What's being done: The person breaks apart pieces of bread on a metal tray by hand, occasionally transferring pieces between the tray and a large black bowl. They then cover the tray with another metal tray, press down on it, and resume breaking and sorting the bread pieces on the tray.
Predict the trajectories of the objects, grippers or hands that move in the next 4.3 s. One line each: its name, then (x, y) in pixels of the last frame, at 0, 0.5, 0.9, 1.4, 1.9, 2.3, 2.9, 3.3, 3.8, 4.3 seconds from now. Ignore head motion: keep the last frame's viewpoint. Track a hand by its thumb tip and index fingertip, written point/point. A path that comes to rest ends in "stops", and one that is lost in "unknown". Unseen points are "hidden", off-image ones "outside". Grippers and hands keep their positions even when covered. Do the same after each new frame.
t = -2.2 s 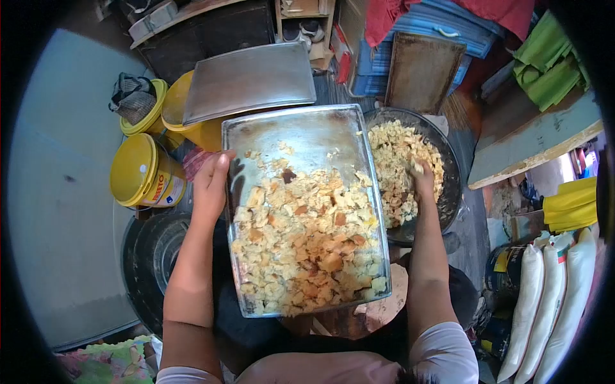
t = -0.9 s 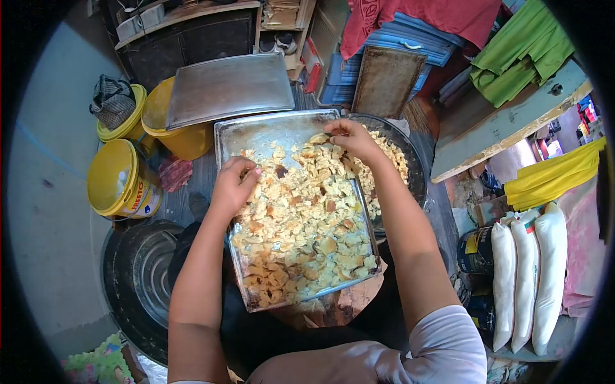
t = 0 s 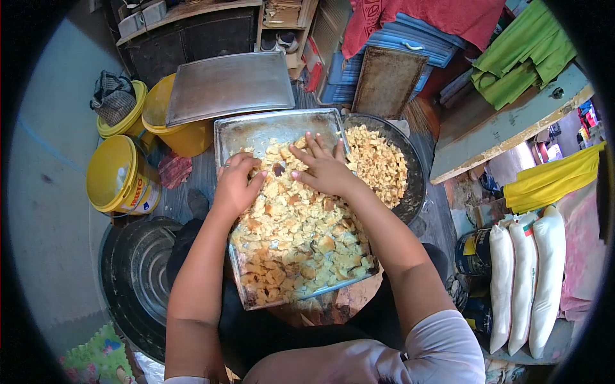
large bread piece: hidden hidden (303, 141) (303, 141) (303, 141) (303, 141) (296, 141) (251, 148) (233, 170) hidden
left hand: (262, 171)/(257, 161) (270, 177)/(264, 164) (270, 178)/(265, 165) (269, 177)/(265, 164) (270, 179)/(265, 166) (270, 179)/(266, 166) (250, 160)/(244, 149) (251, 151)/(248, 139) (223, 175)/(219, 163) (226, 185)/(218, 164)
right hand: (292, 174)/(291, 145) (313, 149)/(311, 142) (350, 159)/(349, 154) (351, 171)/(353, 166) (358, 182)/(358, 178) (347, 187)/(347, 181) (297, 143)/(293, 131) (250, 151)/(252, 143) (230, 168)/(227, 163) (226, 161)/(224, 150)

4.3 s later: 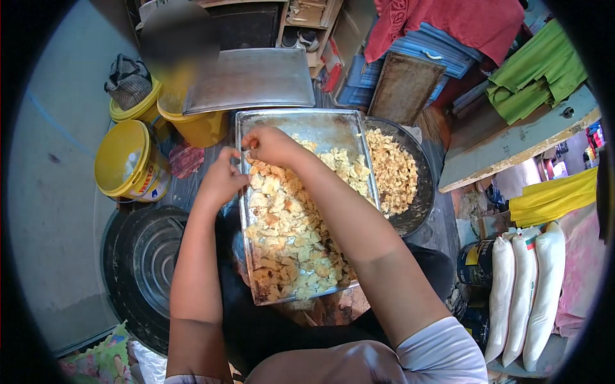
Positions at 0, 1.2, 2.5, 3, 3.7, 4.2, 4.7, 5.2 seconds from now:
metal tray of bread pieces: (307, 204) (334, 195) (314, 200) (309, 201) stops
handful of bread pieces: hidden hidden (351, 120) (289, 121) (334, 129) (334, 145) (276, 128) hidden
left hand: (247, 178)/(240, 156) (281, 166)/(277, 150) (240, 129)/(245, 130) (256, 130)/(258, 126) (265, 134)/(263, 130) (267, 137)/(264, 130) (265, 139)/(262, 133) (256, 141)/(253, 135)
right hand: (248, 154)/(246, 143) (397, 172)/(396, 171) (343, 118)/(342, 103) (285, 125)/(282, 116) (336, 134)/(329, 122) (339, 152)/(334, 138) (287, 128)/(280, 115) (283, 140)/(267, 130)

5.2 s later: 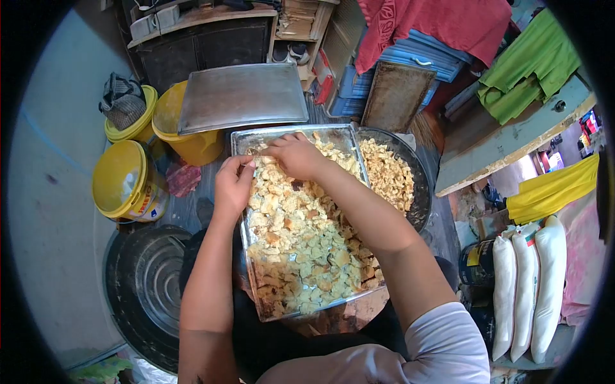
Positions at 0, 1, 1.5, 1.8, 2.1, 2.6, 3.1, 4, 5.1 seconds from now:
metal tray of bread pieces: (307, 220) (310, 219) (314, 216) (327, 211) (333, 204) (336, 198) (318, 214) (312, 218) (311, 218)
handful of bread pieces: hidden hidden hidden hidden hidden hidden (402, 165) (333, 139) (288, 136)
left hand: (253, 162)/(249, 156) (268, 171)/(265, 164) (280, 181)/(276, 173) (335, 229)/(332, 201) (332, 235)/(333, 206) (334, 238)/(331, 209) (246, 155)/(241, 143) (245, 144)/(250, 144) (256, 148)/(258, 143)
right hand: (280, 159)/(263, 150) (332, 173)/(335, 146) (344, 165)/(344, 143) (391, 181)/(393, 179) (369, 219)/(375, 223) (345, 219)/(351, 214) (395, 165)/(396, 158) (333, 143)/(326, 131) (288, 144)/(283, 129)

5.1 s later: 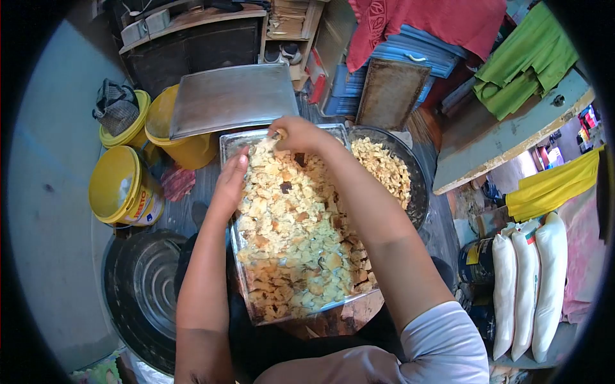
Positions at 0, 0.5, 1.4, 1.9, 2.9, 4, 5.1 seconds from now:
handful of bread pieces: (277, 138) (314, 136) hidden hidden hidden hidden hidden
left hand: (241, 153)/(246, 147) (242, 154)/(243, 148) (247, 156)/(246, 150) (247, 158)/(246, 151) (250, 160)/(248, 153) (264, 192)/(259, 168) (248, 183)/(242, 162)
right hand: (276, 146)/(271, 131) (314, 134)/(317, 121) (331, 140)/(329, 134) (334, 138)/(330, 129) (315, 141)/(313, 128) (337, 195)/(330, 188) (338, 167)/(335, 159)

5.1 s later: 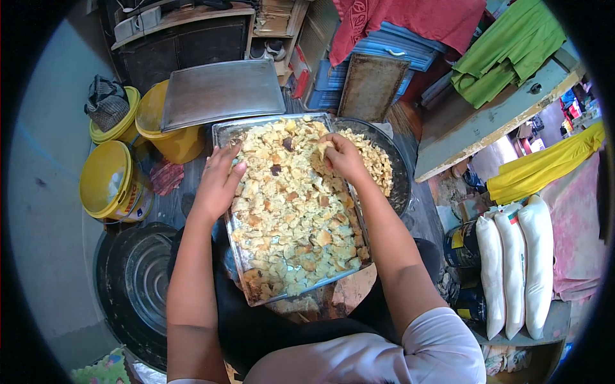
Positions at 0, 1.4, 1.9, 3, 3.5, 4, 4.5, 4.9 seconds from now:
metal tray of bread pieces: (290, 206) (290, 207) (287, 206) (306, 194) (304, 187) (303, 185) (295, 196) (292, 204)
handful of bread pieces: hidden hidden hidden hidden hidden (325, 204) (371, 196) (339, 148)
left hand: (243, 162)/(236, 144) (255, 169)/(248, 151) (232, 159)/(227, 145) (286, 190)/(282, 166) (267, 168)/(255, 154) (262, 165)/(251, 152) (218, 148)/(217, 143) (206, 140)/(217, 138)
right hand: (324, 149)/(320, 142) (317, 174)/(319, 171) (293, 152)/(286, 141) (363, 166)/(366, 164) (320, 204)/(328, 202) (324, 205)/(330, 198) (374, 186)/(377, 181) (344, 145)/(337, 128)

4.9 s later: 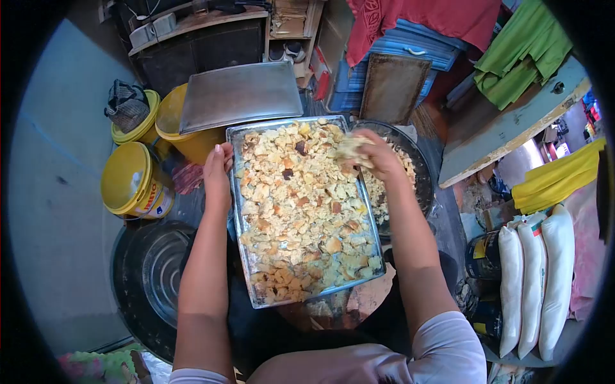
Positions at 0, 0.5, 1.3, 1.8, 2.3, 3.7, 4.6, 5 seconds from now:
handful of bread pieces: (354, 152) (249, 140) (282, 134) (257, 125) (298, 134) (375, 224) (261, 248) (254, 258)
left hand: (216, 144)/(228, 142) (213, 136)/(232, 132) (241, 151)/(240, 136) (237, 137)/(239, 127) (240, 128)/(242, 117) (245, 208)/(241, 202) (216, 250)/(232, 226) (210, 250)/(229, 228)
right hand: (358, 149)/(352, 131) (241, 140)/(242, 133) (271, 131)/(269, 124) (249, 131)/(252, 122) (283, 137)/(284, 131) (361, 226)/(360, 218) (261, 251)/(257, 239) (257, 269)/(246, 250)

